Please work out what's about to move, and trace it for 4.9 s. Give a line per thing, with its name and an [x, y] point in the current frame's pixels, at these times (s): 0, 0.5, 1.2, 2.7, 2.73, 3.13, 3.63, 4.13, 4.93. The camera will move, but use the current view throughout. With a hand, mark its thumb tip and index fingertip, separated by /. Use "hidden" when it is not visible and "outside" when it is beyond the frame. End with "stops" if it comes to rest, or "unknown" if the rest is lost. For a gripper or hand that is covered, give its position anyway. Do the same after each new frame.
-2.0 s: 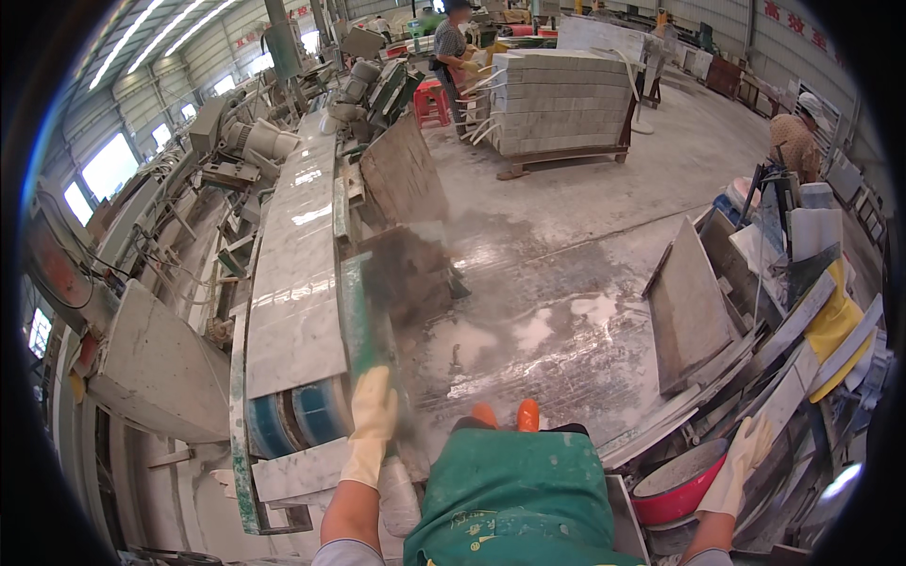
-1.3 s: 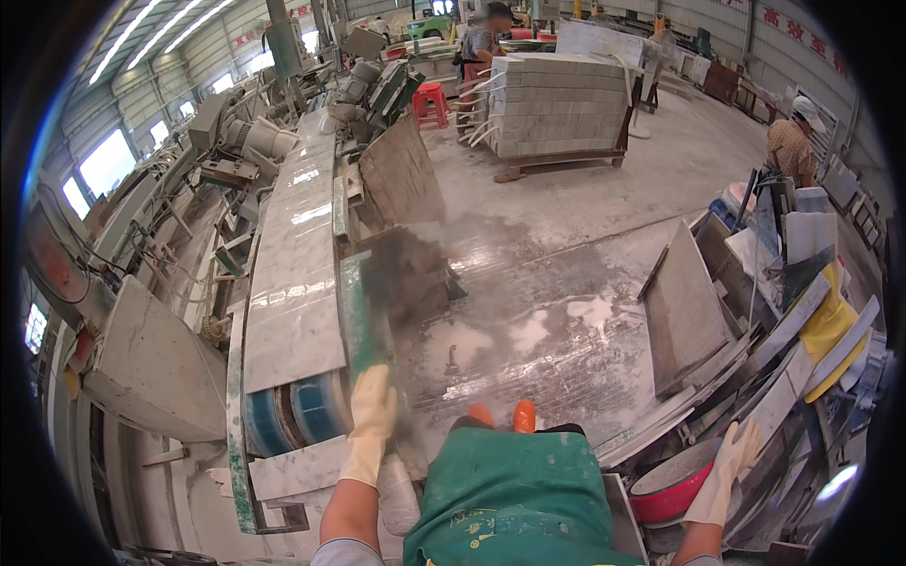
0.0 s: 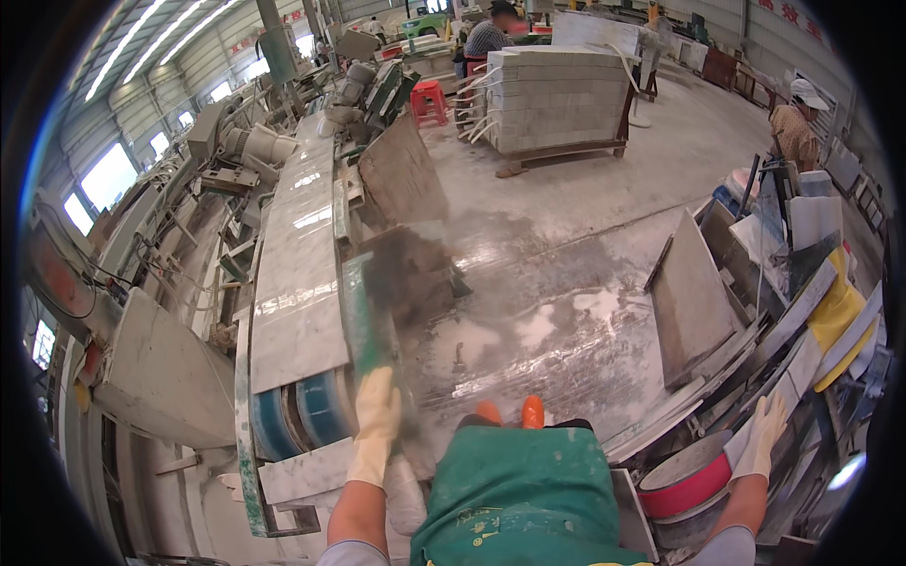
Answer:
white marble tile: [776, 396] [772, 402] [769, 410] [485, 327] [464, 337] [356, 421] [381, 443] [308, 401] [308, 377]
left hand: [394, 390]/[390, 371] [392, 392]/[388, 371] [390, 391]/[388, 372] [496, 343]/[494, 327] [472, 347]/[468, 330] [342, 415]/[352, 394] [364, 434]/[379, 414] [292, 410]/[290, 406] [301, 386]/[299, 385]
right hand: [762, 400]/[778, 392] [768, 394]/[782, 387] [772, 390]/[787, 386] [531, 388]/[536, 328] [501, 399]/[501, 338] [385, 431]/[386, 368] [402, 330]/[404, 328] [621, 311]/[618, 307] [693, 378]/[690, 375]

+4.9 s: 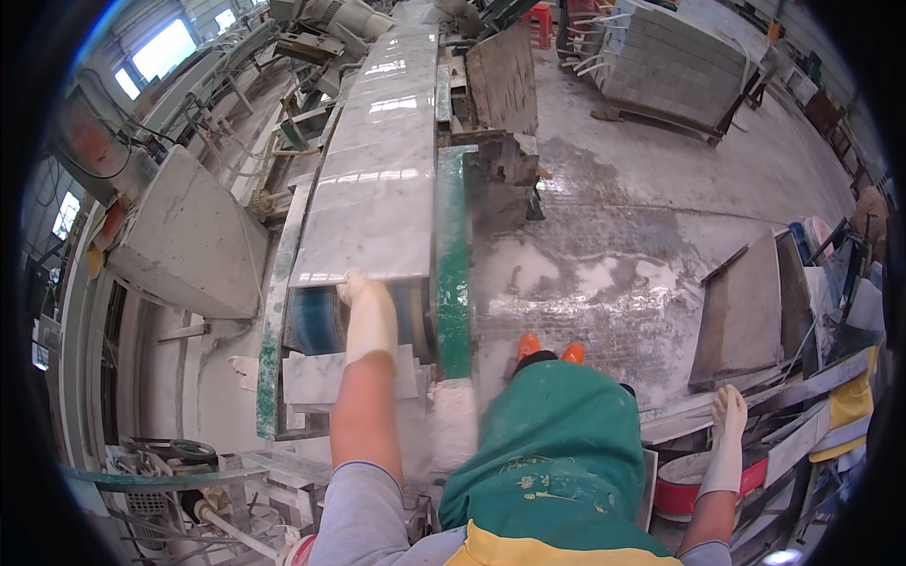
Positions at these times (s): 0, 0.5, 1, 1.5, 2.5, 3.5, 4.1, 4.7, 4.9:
white marble tile: [362, 263] [363, 258] [365, 257] [361, 253] [365, 248] [364, 238] stops
white marble tile: [797, 441] [797, 441] [797, 441] [797, 441] [797, 441] [790, 449] [798, 447] [536, 268] [410, 284]
left hand: [351, 271]/[347, 270] [352, 266]/[348, 265] [357, 261]/[348, 263] [349, 255]/[344, 259] [412, 276]/[399, 258] [466, 297]/[465, 269] [474, 295]/[469, 270] [546, 287]/[546, 269] [404, 296]/[395, 278]
right hand: [730, 390]/[727, 386] [728, 389]/[725, 385] [730, 387]/[727, 383] [733, 404]/[730, 399] [773, 412]/[779, 409] [759, 448]/[777, 454] [774, 458]/[782, 452] [587, 334]/[567, 276] [465, 320]/[437, 268]

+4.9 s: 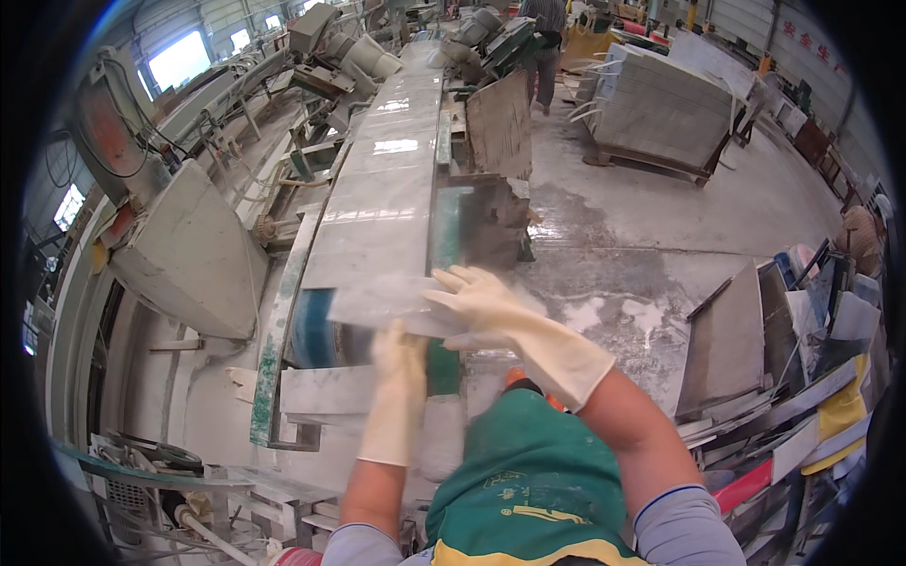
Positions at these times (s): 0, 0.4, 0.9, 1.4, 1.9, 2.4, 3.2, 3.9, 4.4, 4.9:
white marble tile: [408, 306] [356, 311] [356, 309] [362, 300] [363, 298] [364, 292] stops
white marble tile: [796, 447] [796, 447] [796, 447] [796, 447] [796, 447] [796, 447] [776, 457] [780, 456] [790, 460] [501, 250]
left hand: [400, 319]/[393, 303] [348, 325]/[340, 315] [353, 323]/[347, 317] [357, 316]/[347, 313] [356, 305]/[356, 303] [355, 306]/[360, 306] [458, 328]/[462, 301] [467, 329]/[468, 304] [471, 327]/[469, 304] [450, 290]/[464, 283]
right hand: [456, 341]/[432, 293] [419, 356]/[430, 310] [414, 333]/[420, 298] [415, 327]/[423, 289] [483, 330]/[486, 300] [766, 438]/[781, 429] [764, 457]/[775, 461] [734, 473]/[764, 474] [811, 412]/[799, 411] [578, 317]/[568, 271]

